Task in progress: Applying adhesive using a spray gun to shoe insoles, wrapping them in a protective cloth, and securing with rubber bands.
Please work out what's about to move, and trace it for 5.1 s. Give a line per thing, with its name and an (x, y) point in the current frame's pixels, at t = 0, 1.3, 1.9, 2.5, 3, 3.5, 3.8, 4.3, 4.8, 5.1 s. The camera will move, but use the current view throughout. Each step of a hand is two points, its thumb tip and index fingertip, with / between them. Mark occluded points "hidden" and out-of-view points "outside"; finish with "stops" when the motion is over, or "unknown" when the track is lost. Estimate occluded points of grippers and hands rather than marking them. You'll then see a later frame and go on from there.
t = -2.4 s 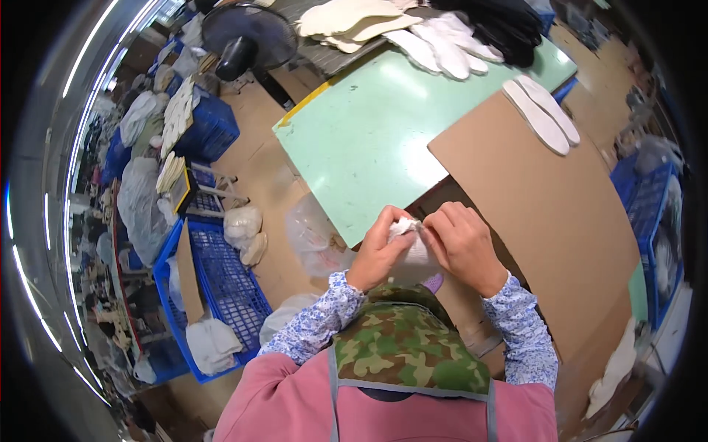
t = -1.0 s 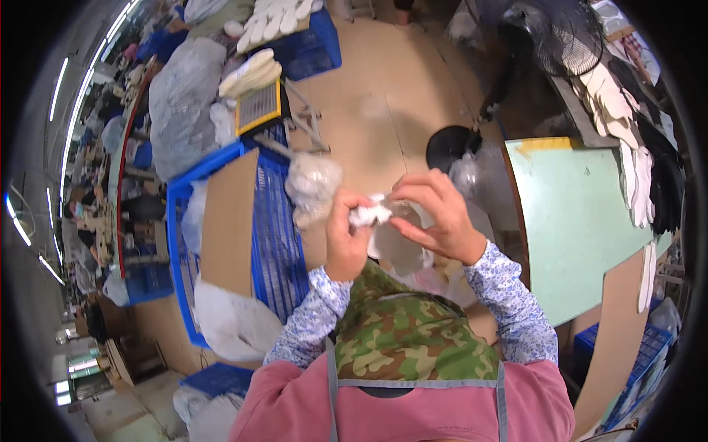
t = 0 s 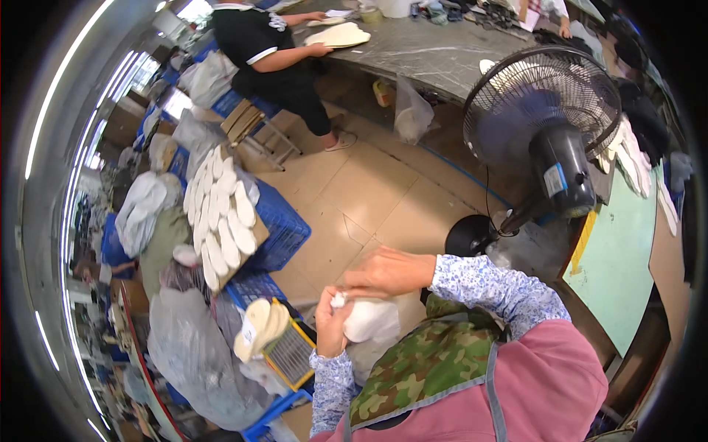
white fleece insole: (367, 318) (360, 50) (379, 51) (374, 51) (318, 82) (234, 177) (168, 225) (181, 205) (204, 176) (269, 132)
left hand: (351, 302)/(344, 292) (359, 46)/(363, 46) (381, 43)/(383, 44) (371, 40)/(372, 43) (305, 80)/(305, 82) (224, 183)/(214, 185) (171, 212)/(173, 218) (153, 202)/(158, 205) (186, 178)/(186, 181) (251, 135)/(248, 142)
right hand: (355, 296)/(356, 285) (362, 35)/(364, 36) (384, 34)/(387, 37) (372, 33)/(373, 35) (384, 42)/(386, 46) (351, 57)/(353, 61) (376, 43)/(379, 48) (359, 44)/(362, 47) (312, 75)/(311, 77) (302, 84)/(303, 84)

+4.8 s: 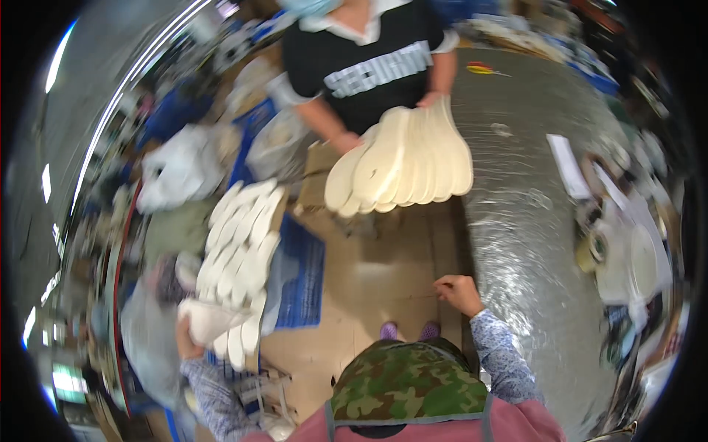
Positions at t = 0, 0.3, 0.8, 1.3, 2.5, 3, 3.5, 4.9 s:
white fleece insole: (210, 319) (301, 368) (249, 316) (258, 357) (333, 367) (430, 166) (410, 168) (560, 235)
red and yellow scissors: (483, 70) (483, 70) (483, 70) (483, 70) (483, 70) (483, 70) (484, 70) (594, 257)
left hand: (185, 319)/(188, 308) (279, 351)/(275, 338) (220, 311)/(218, 301) (220, 343)/(214, 337) (320, 363)/(318, 348) (418, 156)/(417, 151) (405, 161)/(403, 163) (561, 209)/(568, 198)
right hand: (440, 286)/(438, 284) (419, 277)/(421, 274) (436, 264)/(433, 261) (449, 277)/(449, 274) (439, 225)/(441, 222) (489, 126)/(489, 125) (479, 70)/(479, 66) (554, 273)/(590, 265)

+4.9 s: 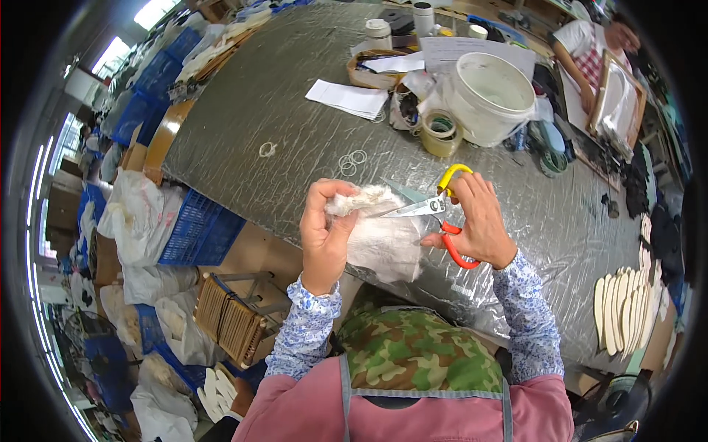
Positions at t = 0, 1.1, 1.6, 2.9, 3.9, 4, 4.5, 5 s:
white fleece insole: (382, 234) (407, 265) (414, 256) (447, 267) (382, 328) (376, 331) (363, 317) (353, 299)
red and yellow scissors: (440, 208) (490, 255) (489, 269) (565, 264) (468, 221) (453, 214) (409, 162) (395, 147)
left hand: (355, 209)/(350, 193) (388, 233)/(380, 214) (402, 236)/(392, 216) (431, 246)/(425, 209) (369, 334)/(369, 312) (362, 336)/(360, 316) (350, 321)/(348, 301) (342, 299)/(345, 281)
right hand: (423, 247)/(449, 191) (438, 257)/(462, 194) (440, 267)/(463, 201) (512, 243)/(511, 207) (456, 218)/(469, 202) (440, 210)/(455, 195) (419, 174)/(423, 164) (408, 168)/(419, 157)

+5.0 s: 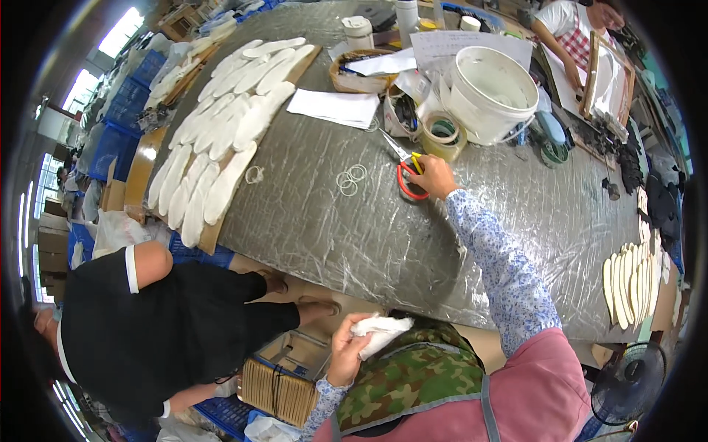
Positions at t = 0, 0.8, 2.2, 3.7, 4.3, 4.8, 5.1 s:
white fleece insole: (381, 333) (357, 345) (548, 413) (596, 434) (610, 434) (637, 396) (643, 386)
red and yellow scissors: (407, 166) (333, 128) (593, 398) hidden hidden hidden hidden
left hand: (370, 334)/(369, 315) (342, 350)/(338, 333) (559, 413)/(564, 406) (602, 434)/(602, 431) (614, 435)/(617, 431) unknown
right hand: (410, 177)/(419, 164) (357, 123)/(362, 116) (548, 412)/(542, 415) outside (616, 434)/(612, 434) (631, 405)/(631, 401) (642, 395)/(641, 395)

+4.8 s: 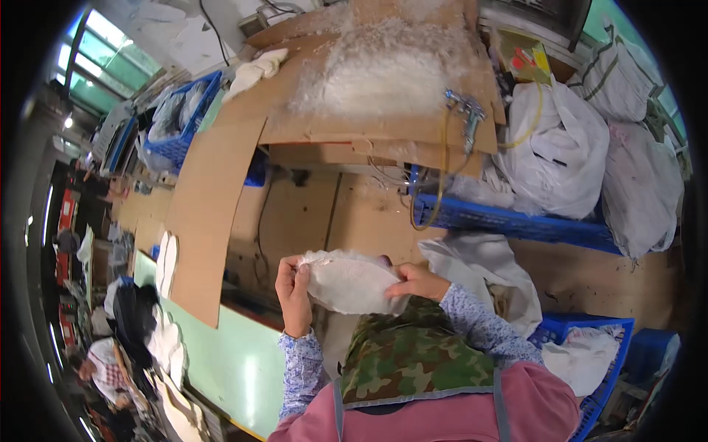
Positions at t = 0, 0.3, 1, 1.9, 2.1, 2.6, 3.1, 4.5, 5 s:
white fleece insole: (352, 284) (378, 157) (389, 123) (387, 109) stops
metal spray gun: (468, 113) (468, 113) (481, 127) (422, 107) (407, 101) (417, 101) (430, 100) (368, 108) (354, 113)
left hand: (304, 263)/(306, 258) (319, 155)/(321, 148) (336, 121)/(335, 113) (394, 125)/(410, 113) (394, 124)/(409, 113) unknown
right hand: (386, 290)/(379, 281) (404, 147)/(408, 144) (481, 141)/(495, 148) (410, 123)/(411, 127) (399, 115)/(400, 118) (406, 115)/(416, 117) (418, 114)/(428, 116) (364, 122)/(374, 117) (352, 128)/(362, 122)

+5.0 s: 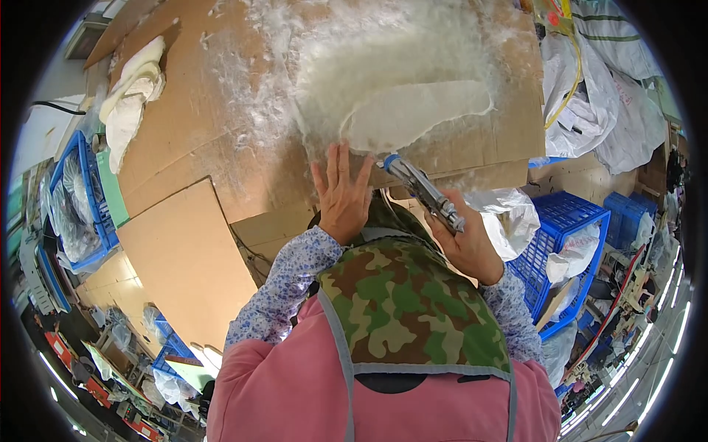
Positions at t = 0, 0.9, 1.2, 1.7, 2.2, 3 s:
metal spray gun: (424, 191) (469, 163) (463, 166) (459, 166) (506, 143) (540, 152)
left hand: (364, 189)/(370, 158) (363, 188)/(367, 158) (374, 173)/(382, 148) (375, 174)/(386, 149) (370, 179)/(384, 151) (346, 137)/(343, 135)
right hand: (431, 222)/(434, 199) (467, 194)/(473, 174) (466, 194)/(473, 176) (462, 195)/(468, 174) (500, 168)/(508, 151) (538, 166)/(527, 159)

